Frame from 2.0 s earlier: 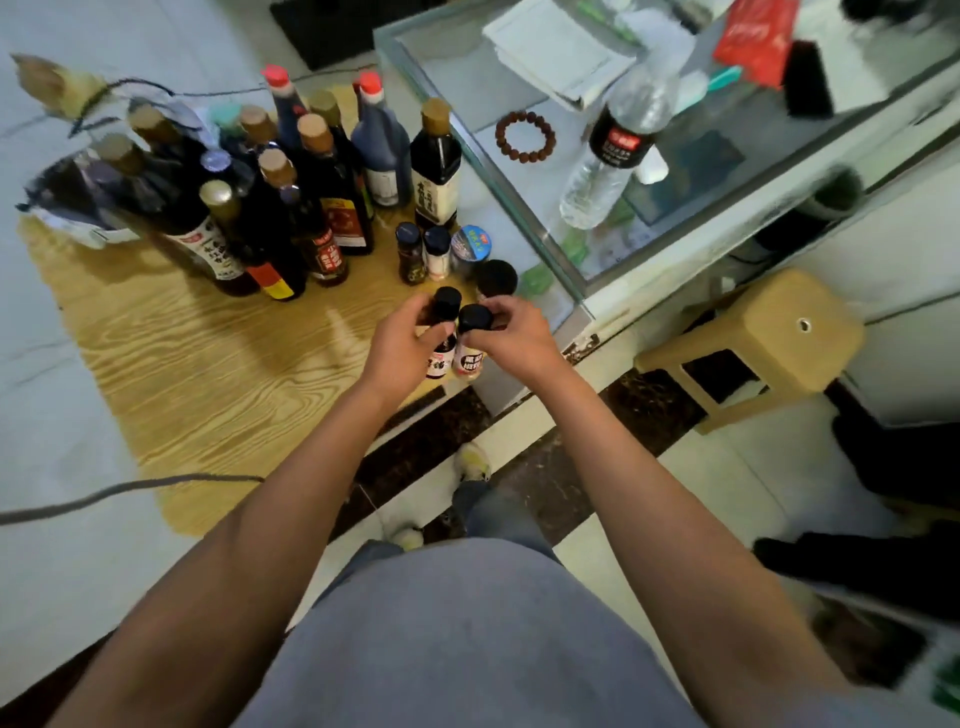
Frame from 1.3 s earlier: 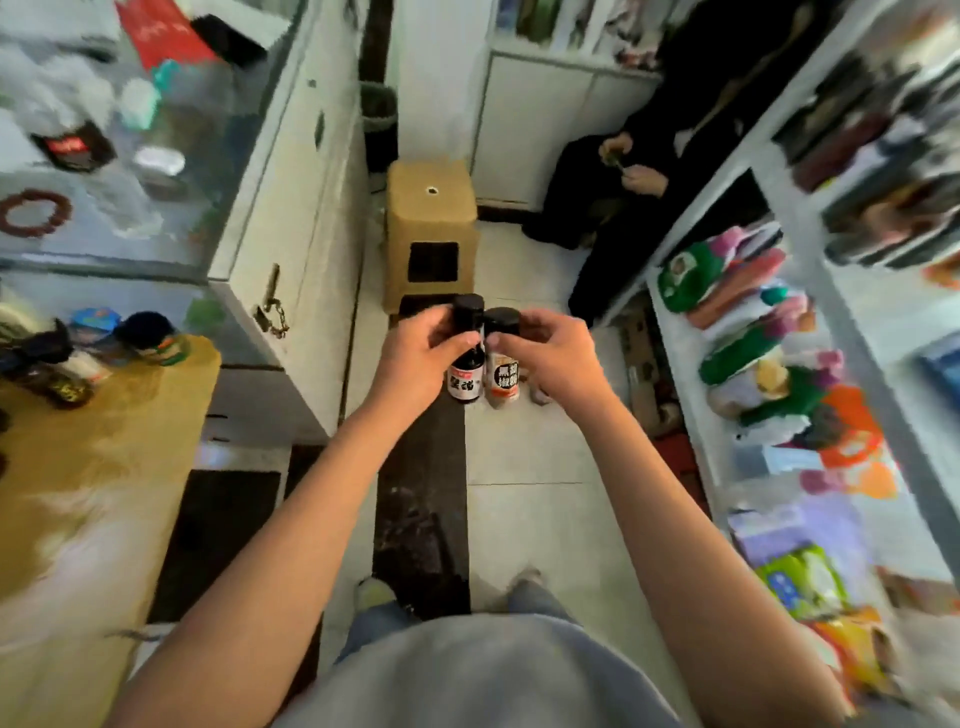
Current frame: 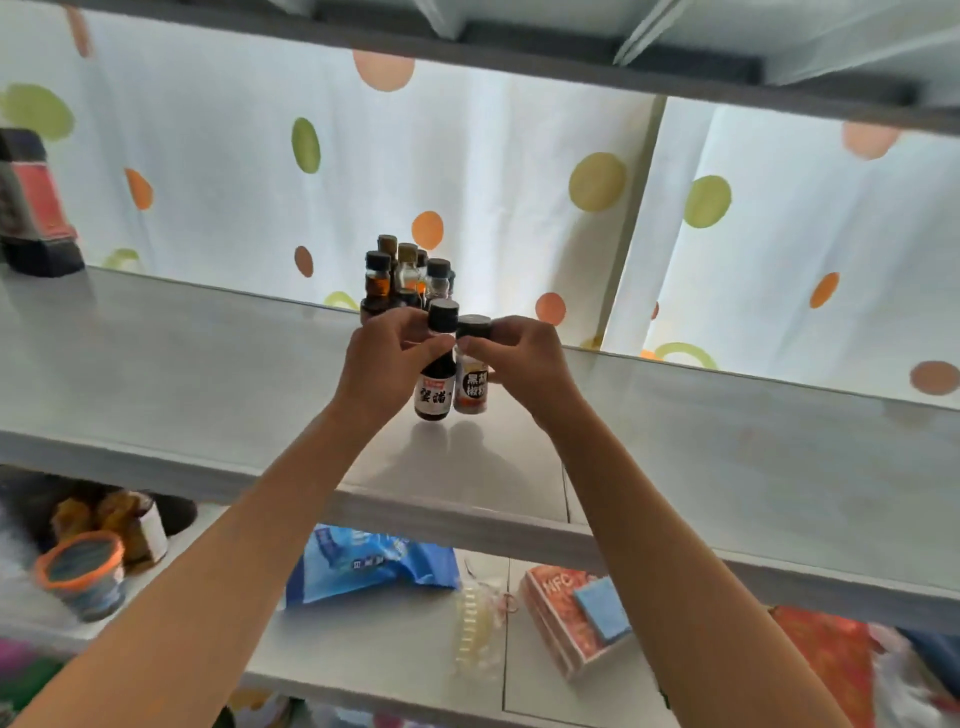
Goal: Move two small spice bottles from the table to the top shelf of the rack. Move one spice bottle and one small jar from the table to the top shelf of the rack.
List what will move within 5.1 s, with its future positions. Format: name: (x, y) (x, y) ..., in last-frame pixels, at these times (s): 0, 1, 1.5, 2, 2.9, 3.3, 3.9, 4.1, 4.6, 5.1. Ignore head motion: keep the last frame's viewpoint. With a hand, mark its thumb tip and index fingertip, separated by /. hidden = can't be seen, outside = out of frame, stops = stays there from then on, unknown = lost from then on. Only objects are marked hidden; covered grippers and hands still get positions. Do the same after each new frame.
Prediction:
small dark sauce bottle with white label: (437, 365) (417, 337) (403, 332) (411, 331) (433, 322) stops
black pepper shaker with black cap: (473, 366) (441, 322) (428, 315) (422, 306) (422, 306) (422, 306) hidden hidden hidden hidden
left hand: (448, 336)/(441, 320) (437, 360)/(417, 325) (417, 353)/(382, 329) (423, 361)/(399, 337) (443, 349)/(417, 334) (436, 381)/(418, 353) (422, 544)/(410, 492) (411, 725)/(380, 651) outside unknown
right hand: (459, 343)/(465, 337) (442, 355)/(446, 332) (421, 343)/(436, 343) (445, 347)/(445, 345) (474, 337)/(462, 339) (469, 373)/(462, 358) (467, 557)/(467, 506) outside/(440, 645) outside unknown

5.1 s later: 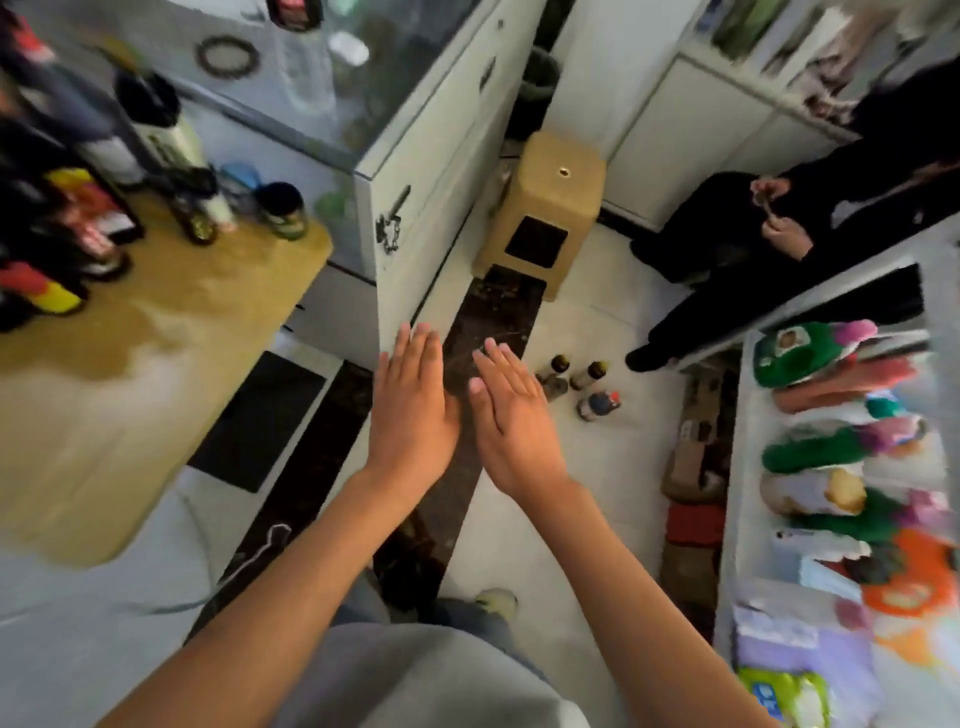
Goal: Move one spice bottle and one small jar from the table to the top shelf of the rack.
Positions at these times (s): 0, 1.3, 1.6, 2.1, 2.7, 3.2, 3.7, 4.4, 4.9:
small amber oil bottle with black label: (187, 212) (187, 212) (179, 217) (206, 260) (425, 347) (810, 521) outside outside outside
small green jar with black lid: (282, 210) (271, 181) (268, 188) (267, 215) (465, 355) (942, 607) outside outside outside
left hand: (445, 383)/(428, 323) (206, 207)/(150, 166) (190, 200)/(154, 195) (218, 244)/(188, 227) (432, 347)/(421, 306) (872, 539)/(899, 494) outside outside outside
right hand: (475, 379)/(476, 349) (289, 219)/(276, 197) (292, 225)/(275, 203) (268, 240)/(275, 217) (457, 358)/(479, 334) (888, 563)/(934, 547) outside outside outside

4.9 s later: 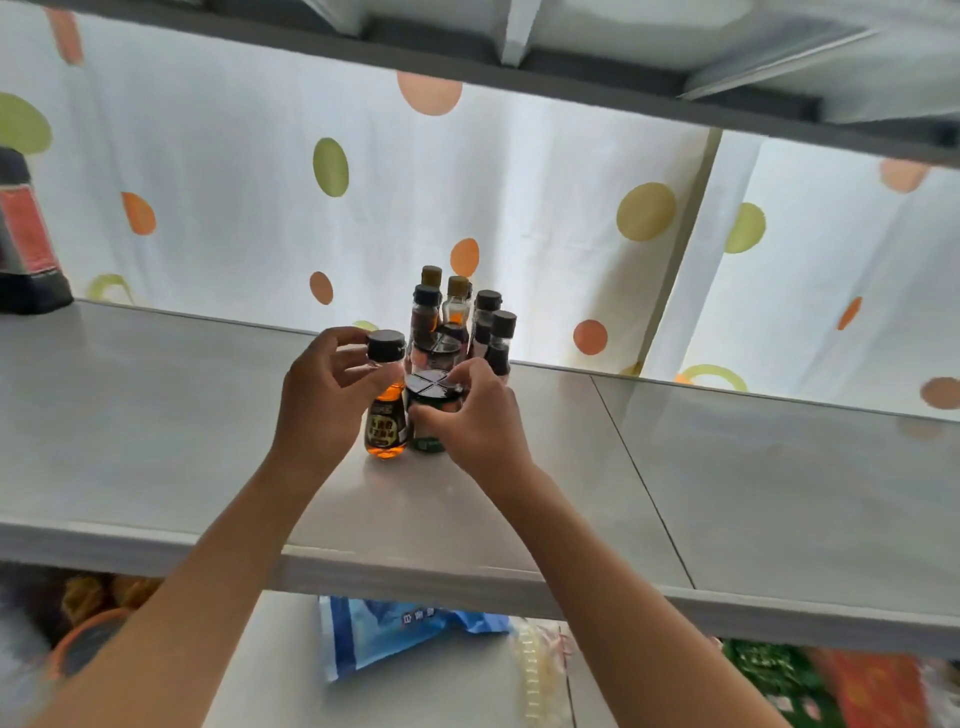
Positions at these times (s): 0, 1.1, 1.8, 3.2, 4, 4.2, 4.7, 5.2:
small amber oil bottle with black label: (386, 398) (396, 401) (449, 410) (495, 380) (495, 380) (493, 380) (487, 377) (484, 376)
left hand: (400, 367)/(375, 339) (397, 417)/(391, 386) (424, 447)/(428, 427) (406, 432)/(414, 388) (416, 439)/(419, 387) (419, 440)/(421, 386) (417, 441)/(421, 389) (412, 442)/(424, 400)
right hand: (410, 406)/(447, 375) (433, 402)/(446, 365) (441, 451)/(443, 429) (485, 414)/(487, 402) (517, 427)/(479, 382) (509, 424)/(484, 380) (485, 418)/(477, 395) (484, 423)/(483, 399)

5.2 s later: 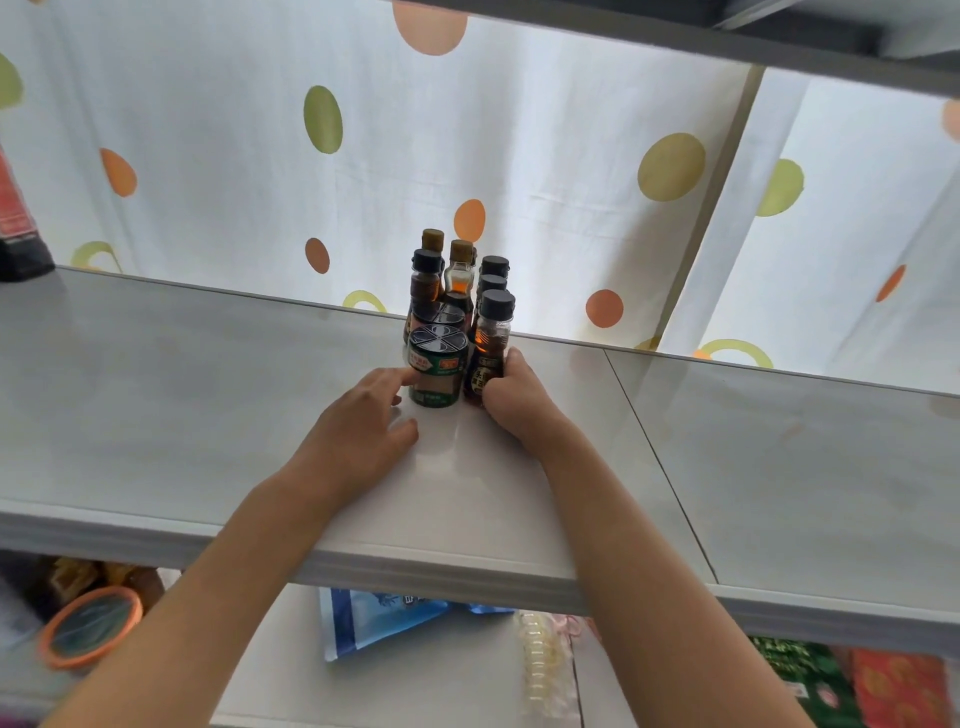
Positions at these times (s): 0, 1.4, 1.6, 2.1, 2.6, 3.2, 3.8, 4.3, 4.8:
left hand: (411, 419)/(423, 374) outside outside unknown
right hand: (489, 399)/(488, 373) outside outside unknown

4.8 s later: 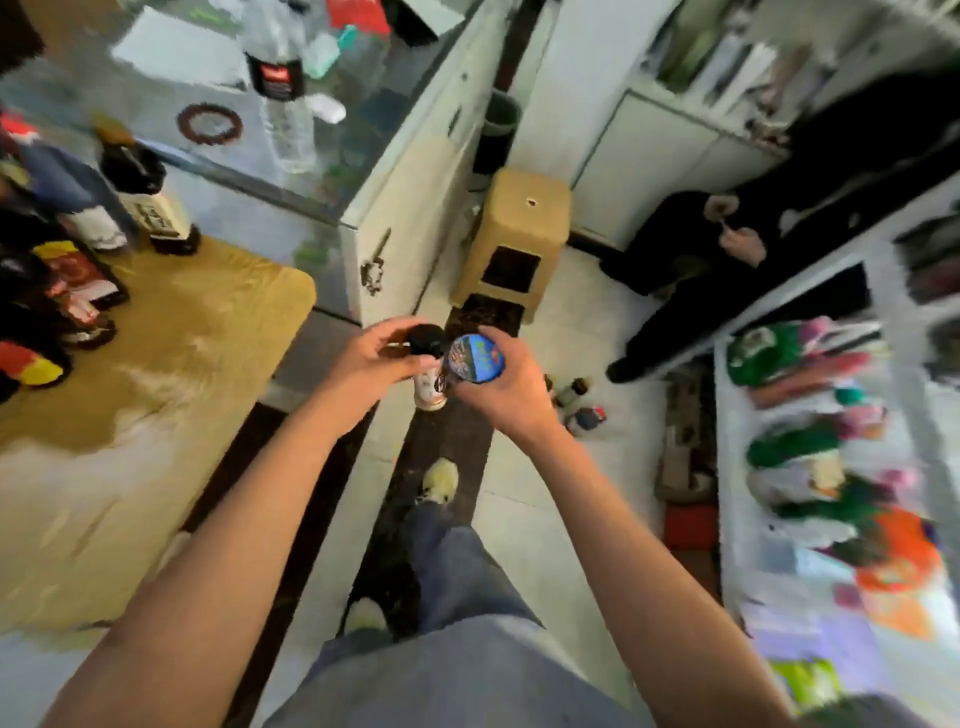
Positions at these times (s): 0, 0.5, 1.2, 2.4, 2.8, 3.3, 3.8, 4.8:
white pepper shaker with black cap: (429, 368) (926, 416) outside outside outside outside outside outside
small blue jar: (473, 363) outside outside outside outside outside outside outside
left hand: (431, 367)/(429, 327) outside outside outside outside outside outside outside
right hand: (454, 386)/(480, 335) outside outside outside outside outside outside outside

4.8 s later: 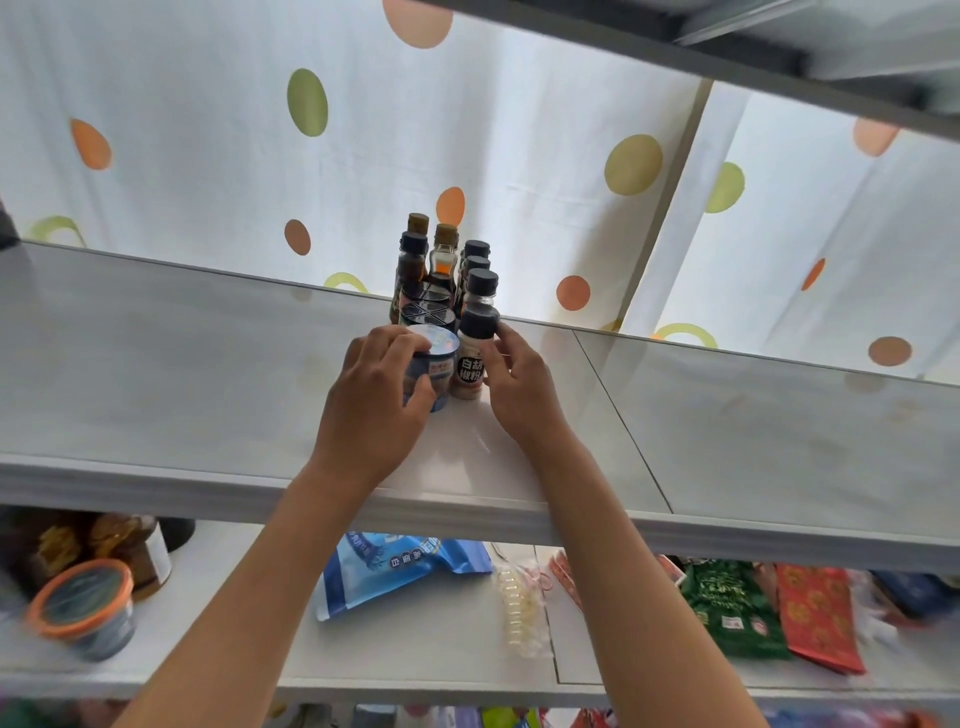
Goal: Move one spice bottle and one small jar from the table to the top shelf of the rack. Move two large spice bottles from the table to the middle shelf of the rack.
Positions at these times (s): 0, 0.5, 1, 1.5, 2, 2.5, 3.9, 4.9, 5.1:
left hand: (421, 379)/(422, 347) (420, 392)/(418, 351) (462, 542)/(477, 494) outside outside unknown
right hand: (485, 343)/(475, 326) (494, 389)/(508, 357) (519, 571)/(544, 503) outside outside unknown

